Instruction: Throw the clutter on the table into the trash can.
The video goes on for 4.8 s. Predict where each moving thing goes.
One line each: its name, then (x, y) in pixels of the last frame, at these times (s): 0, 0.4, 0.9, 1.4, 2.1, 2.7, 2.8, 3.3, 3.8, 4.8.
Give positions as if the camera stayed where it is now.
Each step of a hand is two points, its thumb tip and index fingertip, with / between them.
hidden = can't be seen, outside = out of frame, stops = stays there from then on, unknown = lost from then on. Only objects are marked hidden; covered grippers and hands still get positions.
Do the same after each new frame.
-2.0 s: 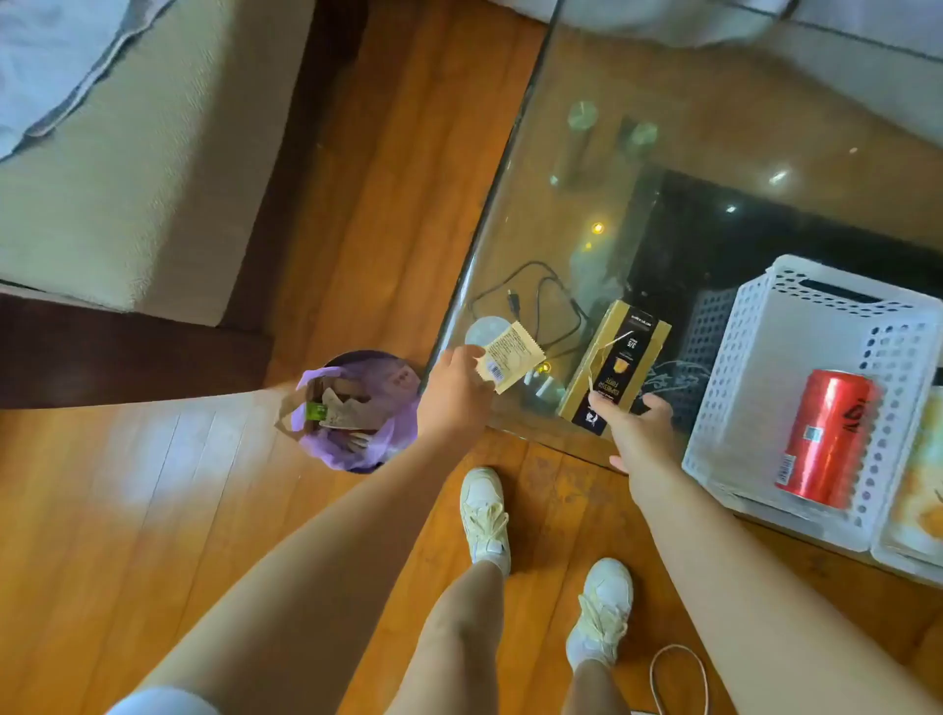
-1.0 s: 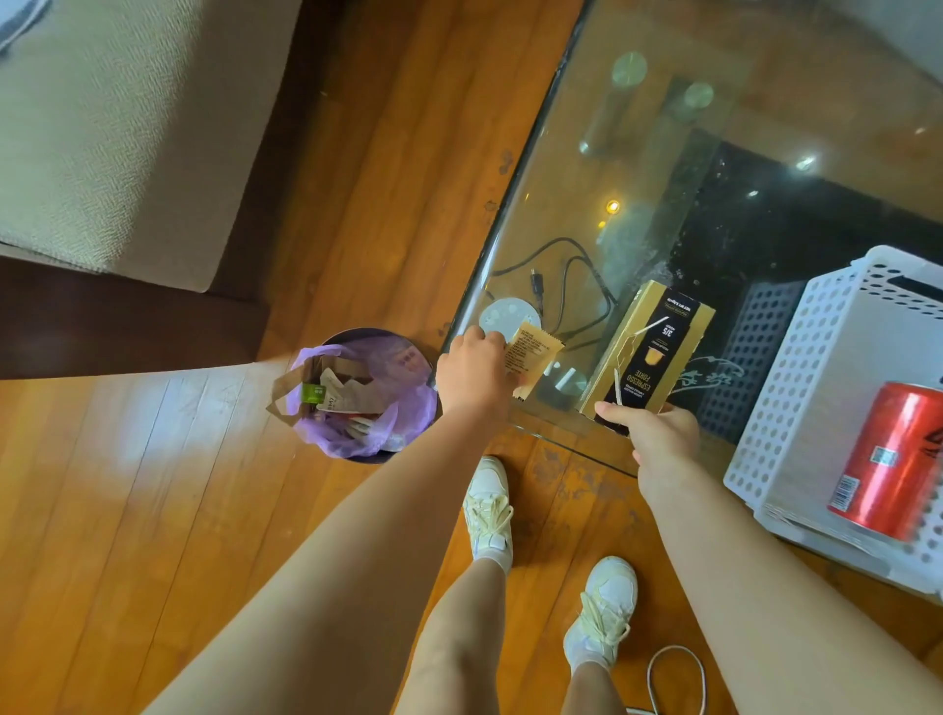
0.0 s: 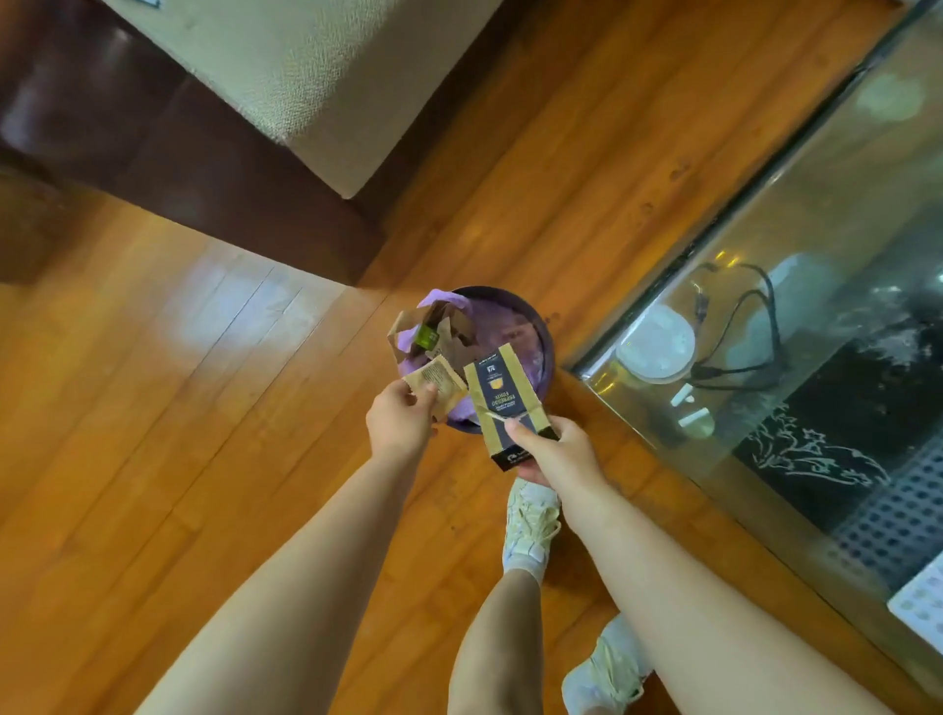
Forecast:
black and gold carton: (508, 404) (510, 384) stops
red soda can: outside outside outside outside outside outside outside (398, 474) (427, 385) (452, 388)
printed paper cup with black lid: outside outside outside outside outside outside outside (648, 439) (475, 305) (471, 334)
left hand: (430, 381)/(427, 382) (435, 413)/(414, 392) (909, 563)/outside outside outside outside outside (405, 508)/(320, 435) (431, 409)/(402, 360) (467, 420)/(418, 364)
right hand: (506, 420)/(522, 413) (553, 439)/(558, 416) outside outside outside outside outside (596, 459)/(788, 307) (446, 342)/(469, 264) (507, 399)/(507, 355)

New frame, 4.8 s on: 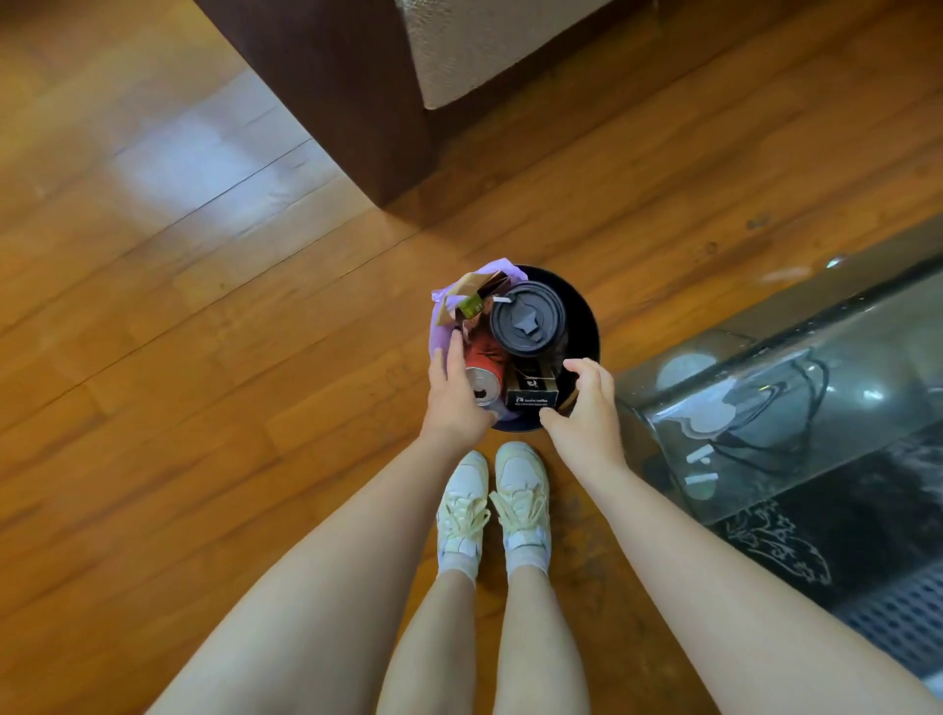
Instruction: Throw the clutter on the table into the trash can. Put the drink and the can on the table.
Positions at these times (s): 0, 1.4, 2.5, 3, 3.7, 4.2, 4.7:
left hand: (491, 414)/(454, 334) outside outside unknown
right hand: (545, 408)/(560, 360) outside unknown

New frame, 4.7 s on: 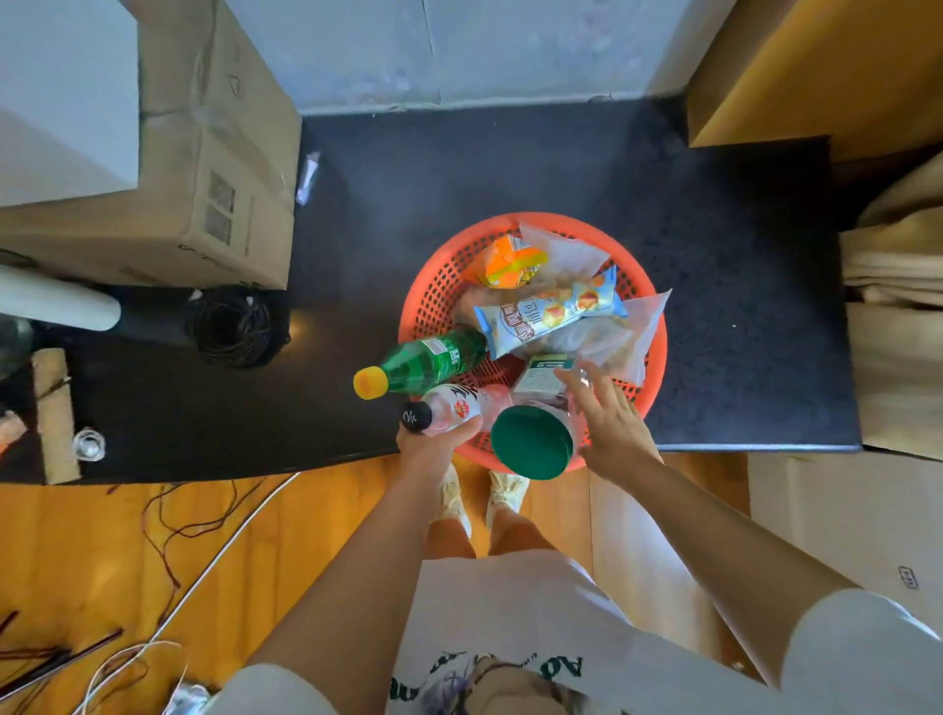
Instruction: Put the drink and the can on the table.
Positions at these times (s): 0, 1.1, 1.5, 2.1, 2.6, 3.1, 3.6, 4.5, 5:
pink and white drink bottle with black cap: (454, 408) (451, 415) (457, 430) (439, 581) outside outside outside outside outside
clear jar with green lid: (538, 423) (546, 416) (622, 431) outside outside outside outside outside outside
left hand: (476, 417)/(422, 412) (481, 413)/(430, 410) (477, 448)/(447, 404) (461, 491)/(508, 488) outside outside outside outside outside
right hand: (588, 450)/(560, 368) (551, 456)/(571, 371) (572, 485)/(659, 405) outside outside outside outside outside outside

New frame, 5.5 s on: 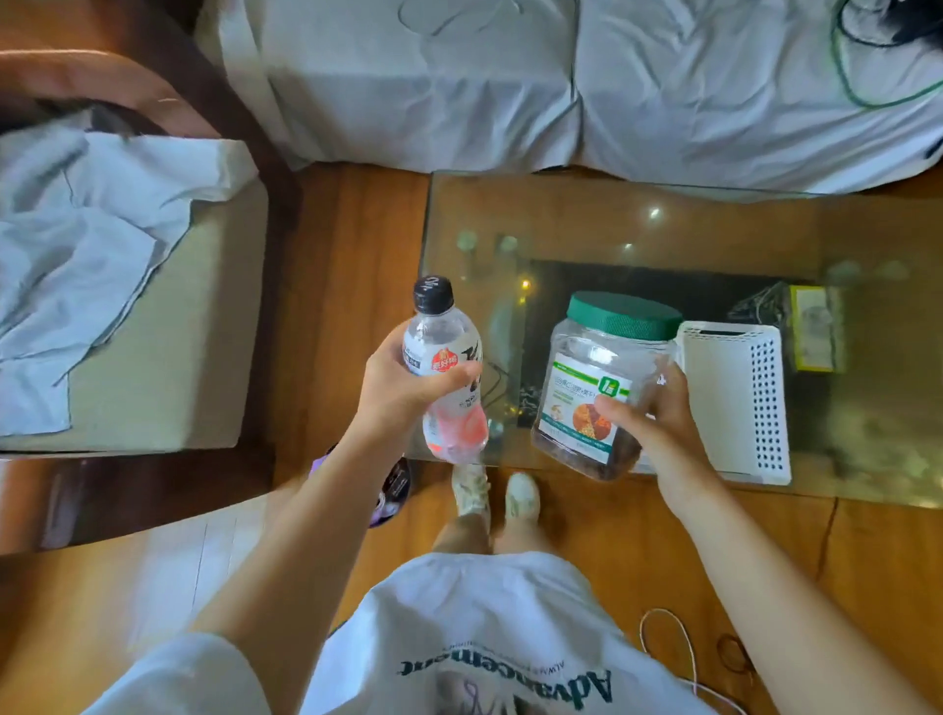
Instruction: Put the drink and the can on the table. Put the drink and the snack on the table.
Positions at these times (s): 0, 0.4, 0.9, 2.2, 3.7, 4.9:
pink and white drink bottle with black cap: (446, 372) (471, 305) (467, 324) (469, 340) stops
clear jar with green lid: (604, 386) (549, 323) (536, 331) (533, 341) stops
left hand: (480, 372)/(456, 335) (498, 324)/(467, 281) (491, 343)/(463, 303) (417, 458)/(423, 455) outside outside
right hand: (592, 396)/(634, 345) (531, 347)/(569, 298) (521, 354)/(558, 311) (528, 426)/(524, 428) outside outside

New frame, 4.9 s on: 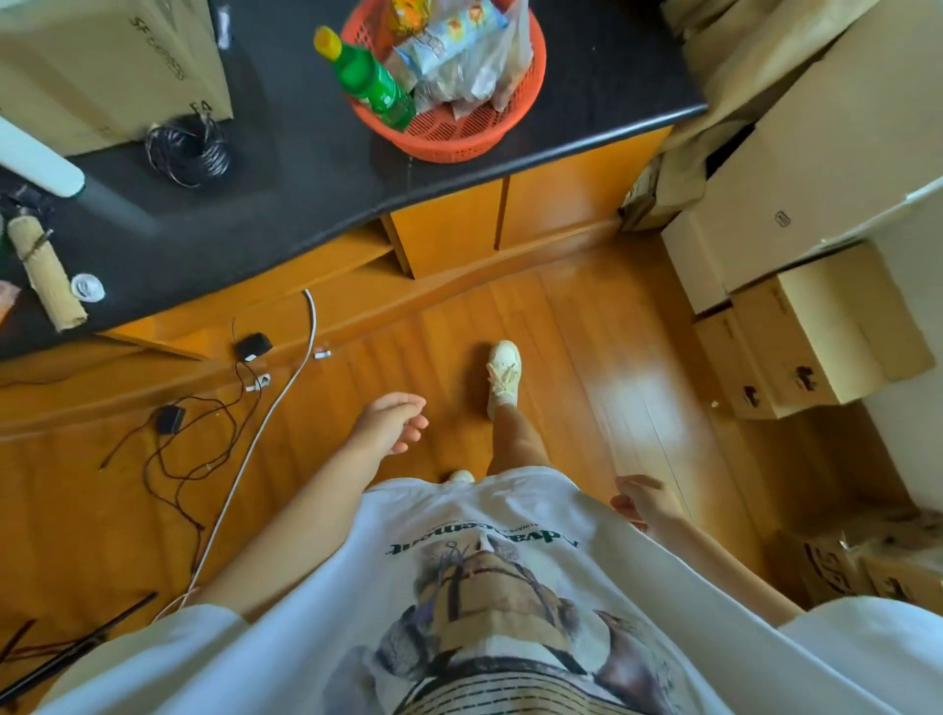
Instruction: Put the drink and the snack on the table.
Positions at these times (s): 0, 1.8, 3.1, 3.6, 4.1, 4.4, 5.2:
green soda bottle with yellow cap: (368, 80) (351, 12) (662, 300) outside outside outside hidden
light blue snack packet: (448, 37) outside (655, 448) outside outside outside outside
left hand: (417, 401)/(426, 402) (390, 101)/(375, 98) (646, 314)/(639, 363) outside outside outside outside
right hand: (617, 482)/(612, 480) (436, 18)/(438, 33) (634, 451)/(644, 470) outside outside outside outside

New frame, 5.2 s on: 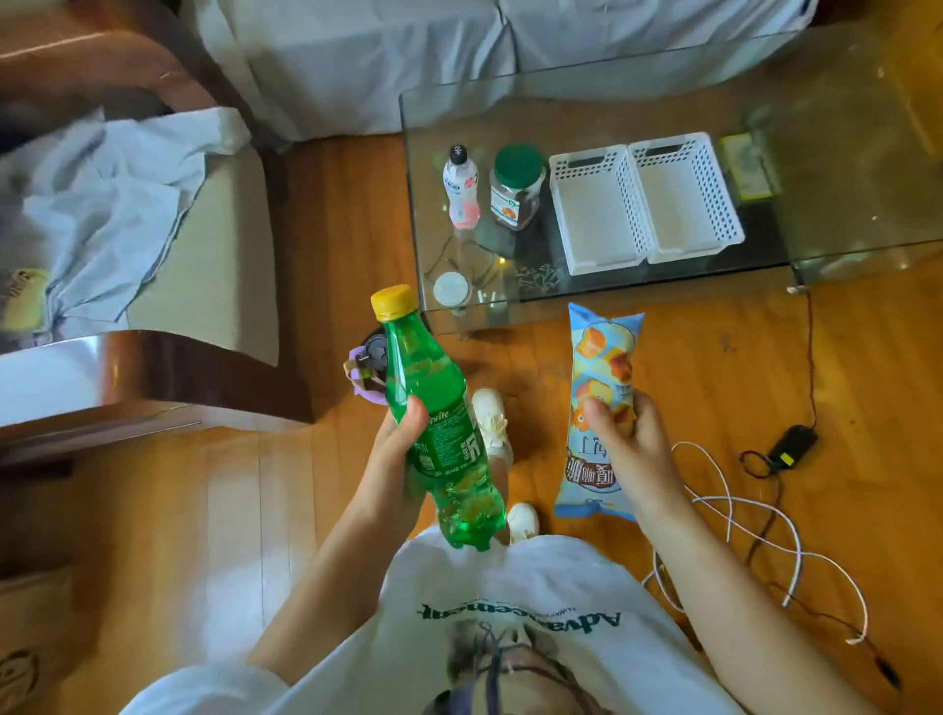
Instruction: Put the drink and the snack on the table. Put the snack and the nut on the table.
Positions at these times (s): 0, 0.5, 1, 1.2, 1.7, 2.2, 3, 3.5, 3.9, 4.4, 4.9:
green soda bottle with yellow cap: (439, 422) (432, 196) (452, 221) (461, 228) (462, 228) (464, 231) (464, 231) hidden hidden hidden hidden
light blue snack packet: (600, 413) (554, 224) (524, 246) (515, 254) (510, 255) (520, 251) (520, 251) hidden hidden hidden hidden
left hand: (437, 402)/(462, 382) (435, 185)/(438, 180) (475, 229)/(447, 219) (482, 238)/(453, 226) (482, 243)/(455, 219) (477, 248)/(440, 244) (400, 474)/(409, 469) outside outside outside outside
right hand: (585, 400)/(598, 386) (538, 216)/(552, 219) (509, 248)/(522, 237) (502, 254)/(513, 246) (506, 257)/(515, 248) (526, 250)/(531, 234) (471, 343)/(464, 352) (369, 629)/(368, 640) (317, 702)/(324, 695) outside outside

